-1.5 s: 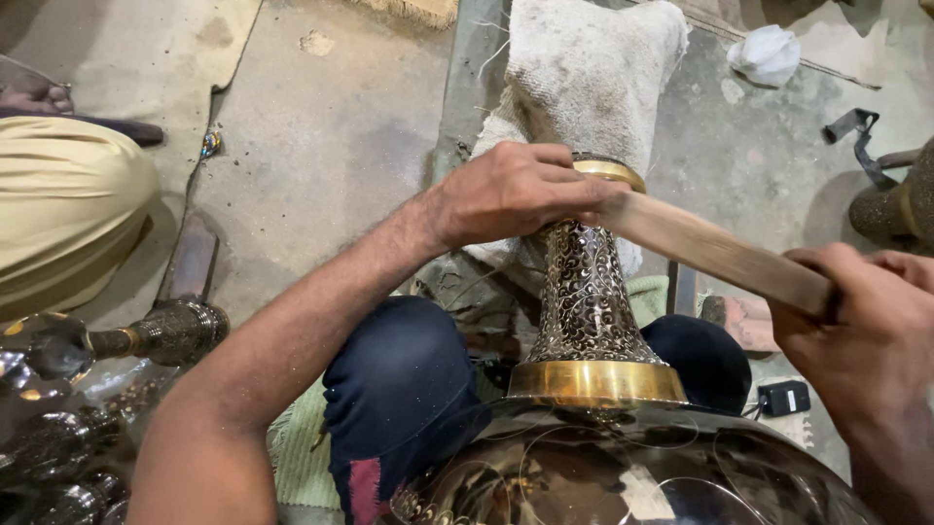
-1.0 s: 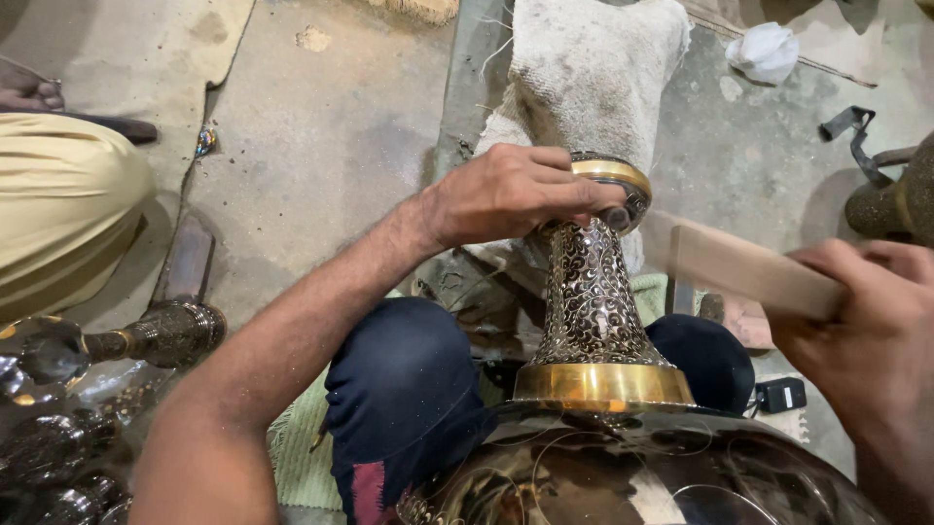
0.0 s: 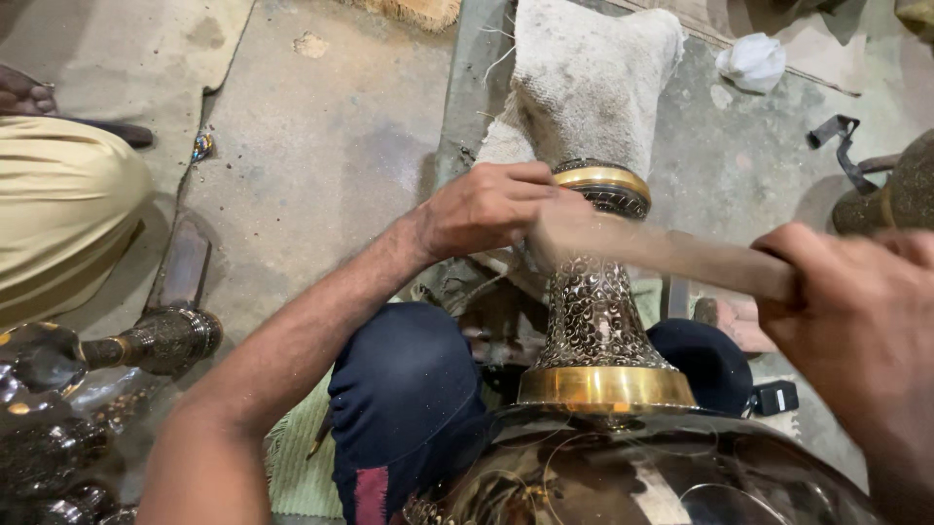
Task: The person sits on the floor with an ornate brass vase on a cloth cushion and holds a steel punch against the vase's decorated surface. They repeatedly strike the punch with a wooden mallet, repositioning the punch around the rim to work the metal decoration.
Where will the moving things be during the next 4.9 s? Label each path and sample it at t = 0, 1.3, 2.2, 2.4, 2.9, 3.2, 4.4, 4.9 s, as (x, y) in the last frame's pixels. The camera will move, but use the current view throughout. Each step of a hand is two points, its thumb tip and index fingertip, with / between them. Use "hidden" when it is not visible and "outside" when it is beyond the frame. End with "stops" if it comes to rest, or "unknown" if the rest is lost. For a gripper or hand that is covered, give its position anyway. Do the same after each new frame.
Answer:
wooden mallet stick: (668, 254) (796, 227) (804, 192) (790, 191) (808, 175) (744, 182) (820, 128) (752, 165)
steel punch: hidden (694, 183) (685, 174) (681, 169) (676, 168) (670, 165) (657, 155) (649, 153)
left hand: (559, 208)/(572, 210) (664, 205)/(710, 176) (649, 195)/(692, 156) (648, 191)/(688, 156) (639, 188)/(679, 155) (633, 172)/(670, 159) (625, 184)/(669, 145) (627, 175)/(644, 155)
right hand: (751, 263)/(771, 262) (752, 301)/(789, 253) (748, 286)/(787, 221) (759, 274)/(798, 208) (764, 260)/(806, 194) (766, 254)/(802, 190) (777, 237)/(807, 177) (793, 242)/(835, 164)

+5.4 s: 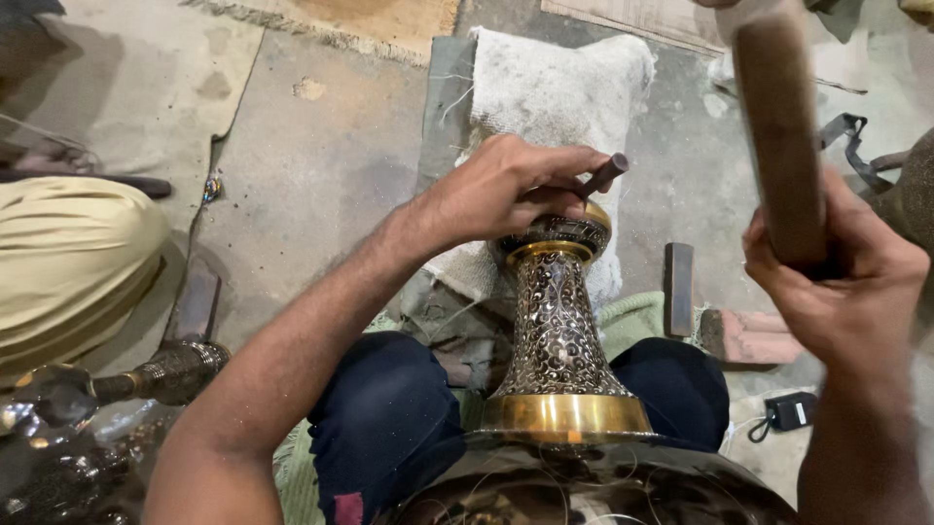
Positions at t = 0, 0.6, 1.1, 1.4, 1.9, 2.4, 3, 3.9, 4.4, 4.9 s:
wooden mallet stick: (782, 140) (769, 145) (709, 185) (707, 174) (700, 165) (640, 177) (617, 166) (647, 155) (661, 185) (609, 157)
steel punch: (603, 175) (587, 176) (577, 180) (567, 182) (556, 187) (543, 193) (525, 191) (492, 165) (523, 213) (527, 216)
left hand: (582, 206)/(614, 164) (569, 207)/(593, 161) (559, 209)/(581, 171) (552, 211)/(573, 171) (542, 211)/(564, 176) (535, 211)/(550, 194) (524, 212)/(541, 186) (498, 203)/(504, 170) (524, 232)/(542, 201) (526, 237)/(538, 206)
right hand: (750, 258)/(771, 174) (761, 265)/(771, 182) (766, 256)/(776, 173) (761, 249)/(760, 160) (760, 232)/(752, 156) (744, 225)/(727, 142) (719, 212)/(699, 147) (690, 244)/(718, 178) (720, 258)/(746, 203) (720, 209)/(734, 182)

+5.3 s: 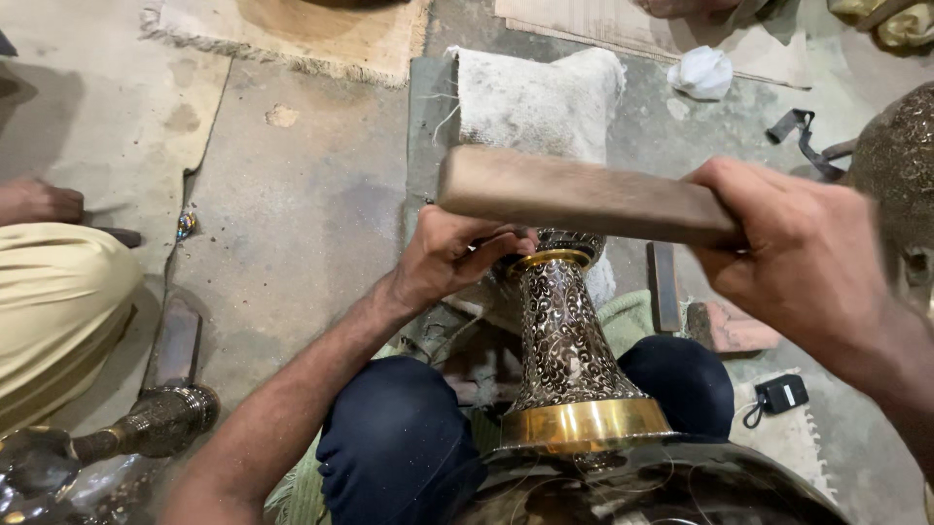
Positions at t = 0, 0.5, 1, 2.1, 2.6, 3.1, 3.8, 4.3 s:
wooden mallet stick: (593, 198) (604, 218) (606, 234) (627, 132) (651, 142) (612, 204) (606, 205) (627, 180)
steel punch: hidden hidden hidden (528, 213) (557, 216) (550, 222) stops
left hand: (520, 244)/(527, 231) (505, 243)/(519, 226) (511, 250)/(519, 218) (520, 229)/(541, 196) (544, 236)/(565, 200) (548, 232)/(563, 210) (545, 231)/(557, 211) (535, 238)/(557, 209)
right hand: (715, 218)/(714, 199) (716, 208)/(724, 197) (719, 207)/(723, 199) (726, 209)/(735, 180) (703, 226)/(722, 154) (697, 250)/(694, 178) (689, 246)/(678, 193) (683, 226)/(674, 190)

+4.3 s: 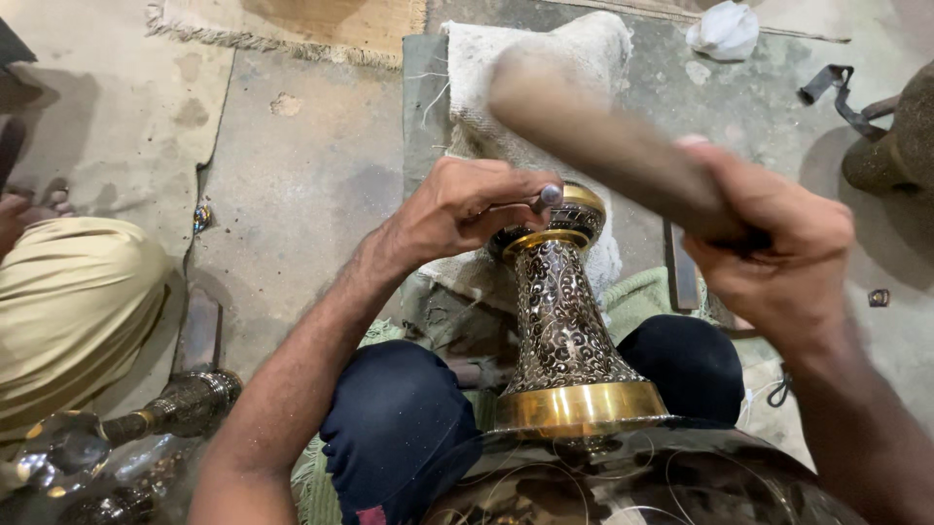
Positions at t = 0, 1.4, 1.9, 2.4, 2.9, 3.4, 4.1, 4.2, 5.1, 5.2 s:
wooden mallet stick: (620, 153) (665, 145) (643, 159) (615, 184) (683, 153) (627, 178) (738, 174) (680, 169) (792, 165) (748, 156)
steel punch: (546, 200) (575, 198) (573, 189) (559, 202) (569, 195) (561, 194) (588, 178) (583, 173) (616, 182) (619, 182)
left hand: (530, 218)/(551, 188) (563, 214)/(586, 185) (563, 211)/(585, 174) (555, 216)/(568, 188) (543, 212)/(573, 179) (557, 195)/(573, 185) (563, 203)/(600, 159) (560, 187)/(596, 164) (601, 207)/(633, 159) (602, 212)/(633, 158)
right hand: (682, 200)/(668, 161) (733, 214)/(733, 144) (718, 227)/(730, 149) (700, 220)/(711, 161) (704, 220)/(700, 178) (730, 221)/(719, 163) (733, 248)/(741, 199) (744, 252)/(757, 189) (740, 281)/(766, 234) (730, 261)/(758, 217)

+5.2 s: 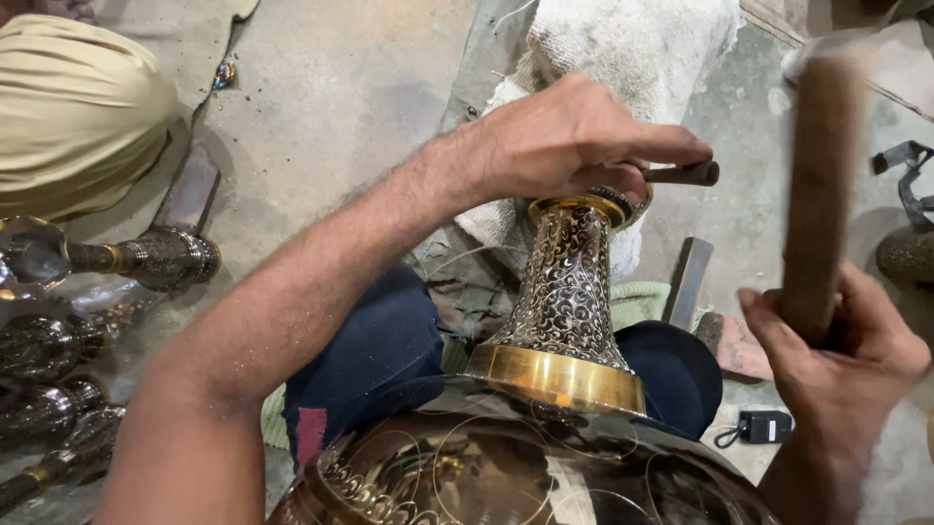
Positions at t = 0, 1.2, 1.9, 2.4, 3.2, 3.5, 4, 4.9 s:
wooden mallet stick: (822, 193) (773, 196) (748, 197) (866, 216) (900, 230) (878, 270) (767, 233) (779, 231)
steel punch: (680, 174) (675, 181) (671, 183) (691, 163) (693, 199) stops
left hand: (649, 200)/(706, 152) (651, 197)/(688, 173) (643, 191)/(712, 164) (652, 185)/(716, 154) (659, 212)/(725, 185) (655, 218)/(720, 183) (655, 213)/(706, 196) (651, 212)/(714, 192)
right hand: (755, 295)/(802, 261) (761, 258)/(786, 269) (767, 259)/(787, 257) (754, 258)/(773, 259) (748, 281)/(776, 260) (732, 290)/(748, 298) (738, 280)/(752, 287) (749, 276)/(763, 260)

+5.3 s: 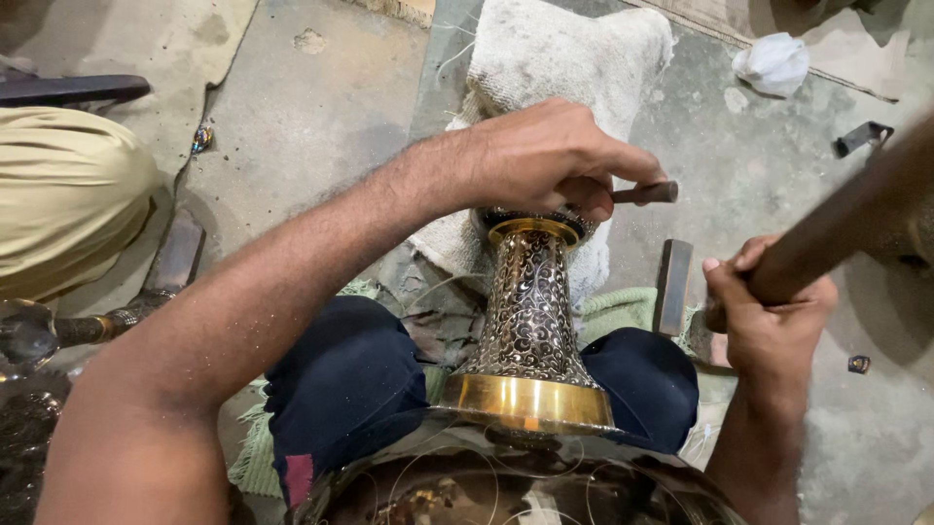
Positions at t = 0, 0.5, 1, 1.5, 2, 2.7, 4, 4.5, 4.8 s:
wooden mallet stick: (849, 216) (727, 205) (748, 231) (811, 237) (703, 219) (763, 234) (718, 254) (783, 260) (716, 274)
steel punch: (644, 194) (642, 202) (649, 210) (648, 212) (641, 216) (652, 201) (652, 224) stops
left hand: (612, 217)/(656, 185) (614, 216)/(655, 192) (620, 228)/(671, 197) (616, 225)/(666, 198) (613, 230)/(665, 204) (618, 221)/(660, 196) (621, 243)/(669, 219) (613, 241)/(659, 219) (618, 245)/(658, 222)
right hand: (714, 268)/(739, 268) (693, 272)/(714, 267) (687, 270)/(705, 254) (676, 274)/(698, 275) (686, 264)/(707, 266) (694, 278)/(709, 270) (667, 288)/(684, 282) (662, 291)/(678, 292) (668, 288)/(685, 289)

